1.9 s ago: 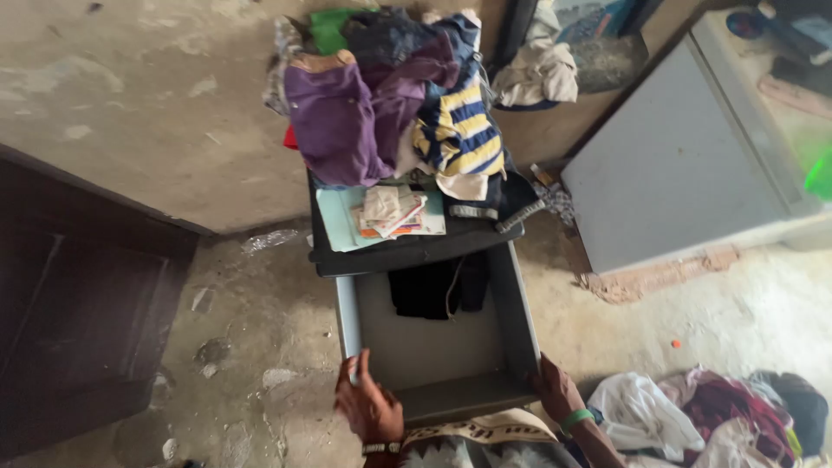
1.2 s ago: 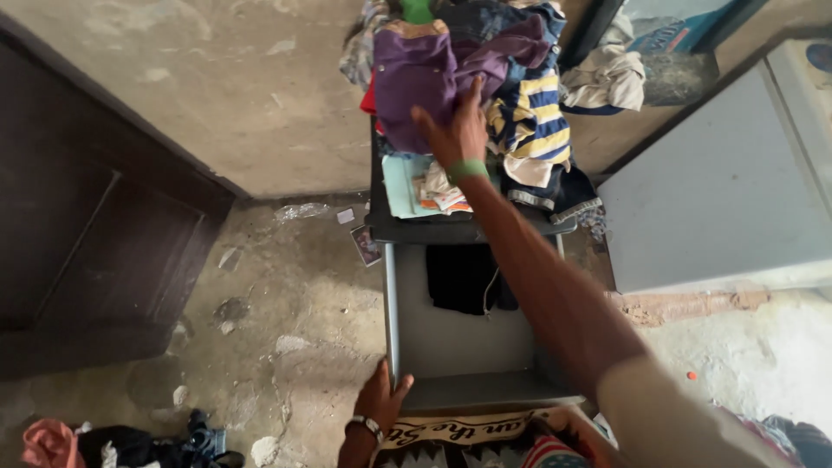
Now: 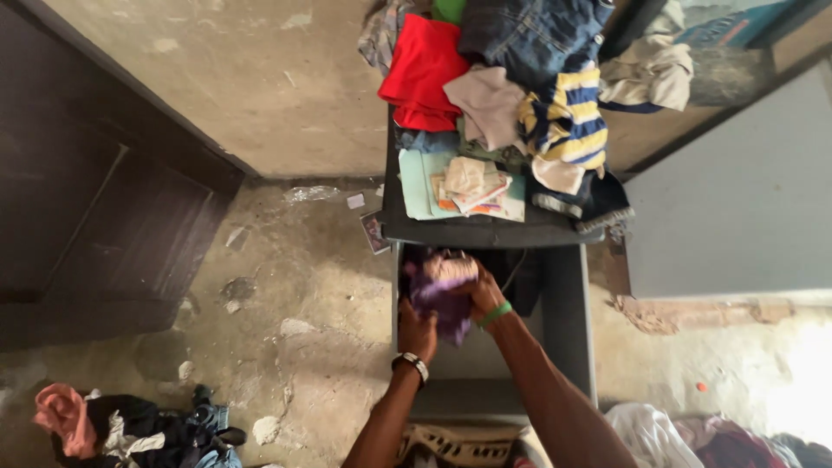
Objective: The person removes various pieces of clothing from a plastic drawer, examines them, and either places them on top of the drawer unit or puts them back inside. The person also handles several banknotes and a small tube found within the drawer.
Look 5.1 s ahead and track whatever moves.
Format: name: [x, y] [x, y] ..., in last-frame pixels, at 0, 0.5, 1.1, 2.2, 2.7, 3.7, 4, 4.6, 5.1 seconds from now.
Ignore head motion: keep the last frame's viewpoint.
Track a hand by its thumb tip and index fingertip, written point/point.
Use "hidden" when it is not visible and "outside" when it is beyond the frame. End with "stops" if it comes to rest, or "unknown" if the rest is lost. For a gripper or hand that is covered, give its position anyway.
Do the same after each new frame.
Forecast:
purple garment: [442, 292] [444, 255] [442, 252] [432, 270] stops
yellow and navy striped garment: [566, 126] [566, 126] [566, 126] [566, 169] [530, 375] [500, 271] [524, 266] stops
folded blue denim garment: [533, 32] [533, 32] [533, 32] [533, 32] [533, 32] [533, 32] [533, 32] [533, 32] [587, 1]
left hand: [434, 313]/[402, 296] [451, 266]/[432, 226] [457, 253]/[430, 225] [547, 374]/[532, 336] [536, 376]/[525, 331] [490, 224]/[484, 223] [517, 252]/[504, 236] [522, 331]/[499, 292] [433, 355]/[422, 332]
right hand: [455, 289]/[454, 257] [453, 261]/[456, 239] [553, 263]/[551, 250] [613, 158]/[622, 130] [579, 377]/[553, 320] [607, 440]/[613, 421] [608, 416]/[612, 398] [559, 108]/[589, 82] [604, 6]/outside

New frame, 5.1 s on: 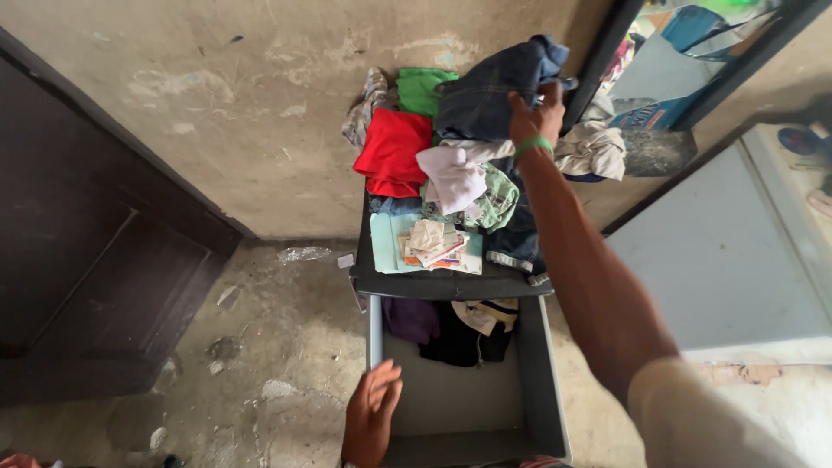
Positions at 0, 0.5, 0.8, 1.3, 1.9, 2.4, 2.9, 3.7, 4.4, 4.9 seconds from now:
folded blue denim garment: [498, 91] [544, 136] [659, 156] [458, 399] [445, 321] [433, 325] [429, 317] [452, 316] stops
cream crinkled garment: [486, 149] [486, 149] [486, 149] [486, 149] [486, 149] [486, 149] [486, 149] [486, 149] [508, 166] [462, 355]
left hand: [394, 382]/[388, 364] [495, 305]/[480, 279] [492, 314]/[477, 270] [426, 380]/[441, 386] [422, 302]/[409, 298] [411, 286]/[405, 289] [409, 291]/[402, 291] [447, 283]/[438, 279] [449, 393]/[433, 366] [444, 345]/[449, 342]
right hand: [512, 94]/[537, 87] [573, 146]/[594, 132] [711, 202]/[746, 175] [481, 365]/[485, 337] [450, 295]/[464, 278] [453, 296]/[457, 286] [439, 326]/[440, 311] [488, 349]/[474, 346] [537, 188]/[542, 171] [465, 416]/[463, 378]

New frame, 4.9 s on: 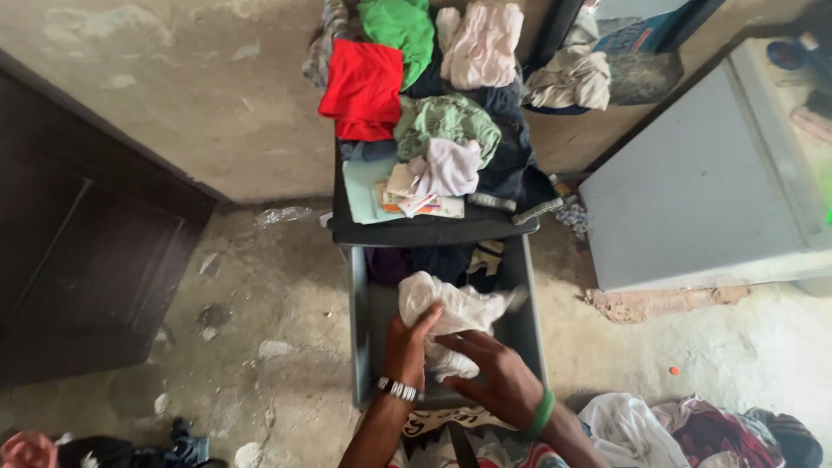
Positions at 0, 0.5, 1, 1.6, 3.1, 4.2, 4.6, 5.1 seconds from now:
cream crinkled garment: [449, 316] [445, 357] [429, 353] [381, 272] [391, 268] stops
pale green printed garment: [449, 125] [449, 125] [449, 125] [449, 125] [473, 47] [475, 326] [477, 314] [486, 323]
left hand: [430, 308]/[436, 304] [386, 350]/[387, 363] [411, 346]/[409, 342] [356, 313]/[344, 291] [377, 330]/[378, 309] [481, 291]/[476, 295] [504, 325]/[466, 298] [493, 308]/[484, 274]
right hand: [456, 374]/[451, 338] [464, 350]/[462, 333] [442, 360]/[443, 334] [401, 240]/[394, 238] [529, 17]/outside [604, 375]/[596, 363] [581, 363]/[579, 353] [556, 227]/[548, 224]

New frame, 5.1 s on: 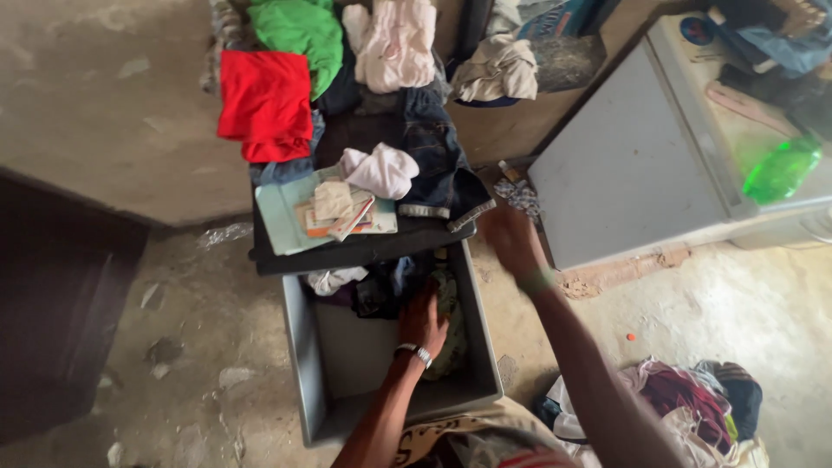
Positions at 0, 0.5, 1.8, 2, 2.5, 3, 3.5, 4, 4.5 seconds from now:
pale green printed garment: [445, 322] [419, 345] stops
dark denim shorts with grey cuffs: [437, 162] [484, 136] [464, 311] [469, 315] [431, 342] stops
red garment: [266, 104] [266, 104] [266, 104] [266, 104] [266, 104] [275, 115] [253, 100] [363, 369] [396, 338]
left hand: [443, 314]/[432, 280] [397, 299]/[387, 275] [466, 321]/[428, 290] [467, 327]/[465, 278] [447, 333]/[430, 280] [272, 417]/[252, 397] [223, 384]/[220, 356] [364, 364]/[364, 350] [401, 328]/[390, 328]
right hand: [493, 230]/[486, 227] [495, 149]/[514, 141] [536, 407]/[538, 375] [528, 399]/[532, 367] [444, 318]/[439, 282] [299, 135]/[316, 96] [263, 92]/[278, 71] [402, 388]/[406, 361] [524, 383]/[524, 363]

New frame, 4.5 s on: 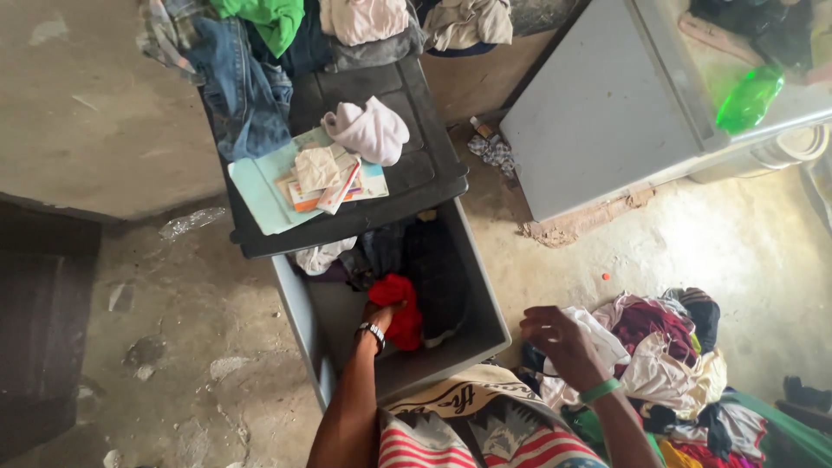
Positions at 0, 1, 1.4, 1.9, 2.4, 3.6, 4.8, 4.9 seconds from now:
red garment: [398, 309] [438, 253] [438, 249] [433, 260] stops
pale pink folded garment: [364, 18] [364, 18] [364, 18] [364, 18] outside [395, 316] [396, 334] [396, 334]
faded blue jeans: [243, 91] [243, 91] [243, 91] [243, 91] [243, 91] [243, 91] [243, 91] [256, 105]
left hand: [402, 299]/[390, 301] [425, 231]/[417, 232] [448, 249]/[425, 219] [400, 312]/[347, 288] [276, 400]/[242, 401] [397, 315]/[360, 304] [394, 340]/[383, 320] [384, 339]/[373, 319]
right hand: [530, 335]/[528, 316] [491, 323]/[492, 298] [472, 333]/[468, 301] [447, 98]/[432, 116] outside [529, 347]/[528, 326] [305, 125]/[309, 111] [300, 118]/[309, 103]

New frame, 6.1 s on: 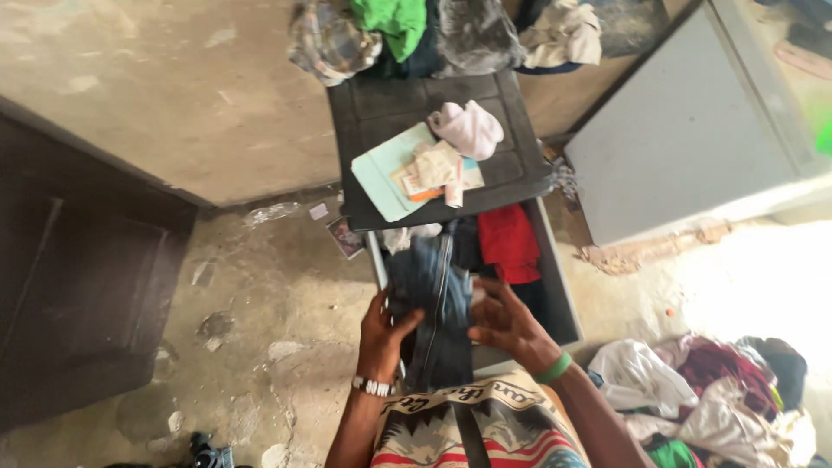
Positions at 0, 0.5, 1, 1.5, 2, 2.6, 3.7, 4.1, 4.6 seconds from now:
faded blue jeans: [433, 306] [461, 301] [482, 308] [465, 288] [469, 268] stops
small lilac-white garment: [468, 129] [468, 129] [468, 129] [468, 129] [494, 118] [497, 315] [487, 290] [486, 283] [486, 283]
left hand: [419, 312]/[398, 283] [458, 303]/[434, 284] [468, 318]/[462, 266] [471, 312]/[456, 279] [453, 296]/[440, 277] [505, 315]/[497, 297] [506, 302]/[489, 259] [499, 307]/[462, 267] [449, 337]/[417, 324]
right hand: [476, 333]/[475, 288] [561, 326]/[561, 306] [480, 314]/[471, 276] [482, 196]/[496, 172] [502, 120]/[513, 104] [541, 293]/[540, 275] [558, 307]/[556, 293] [521, 109]/[541, 87] [507, 24]/[527, 12]

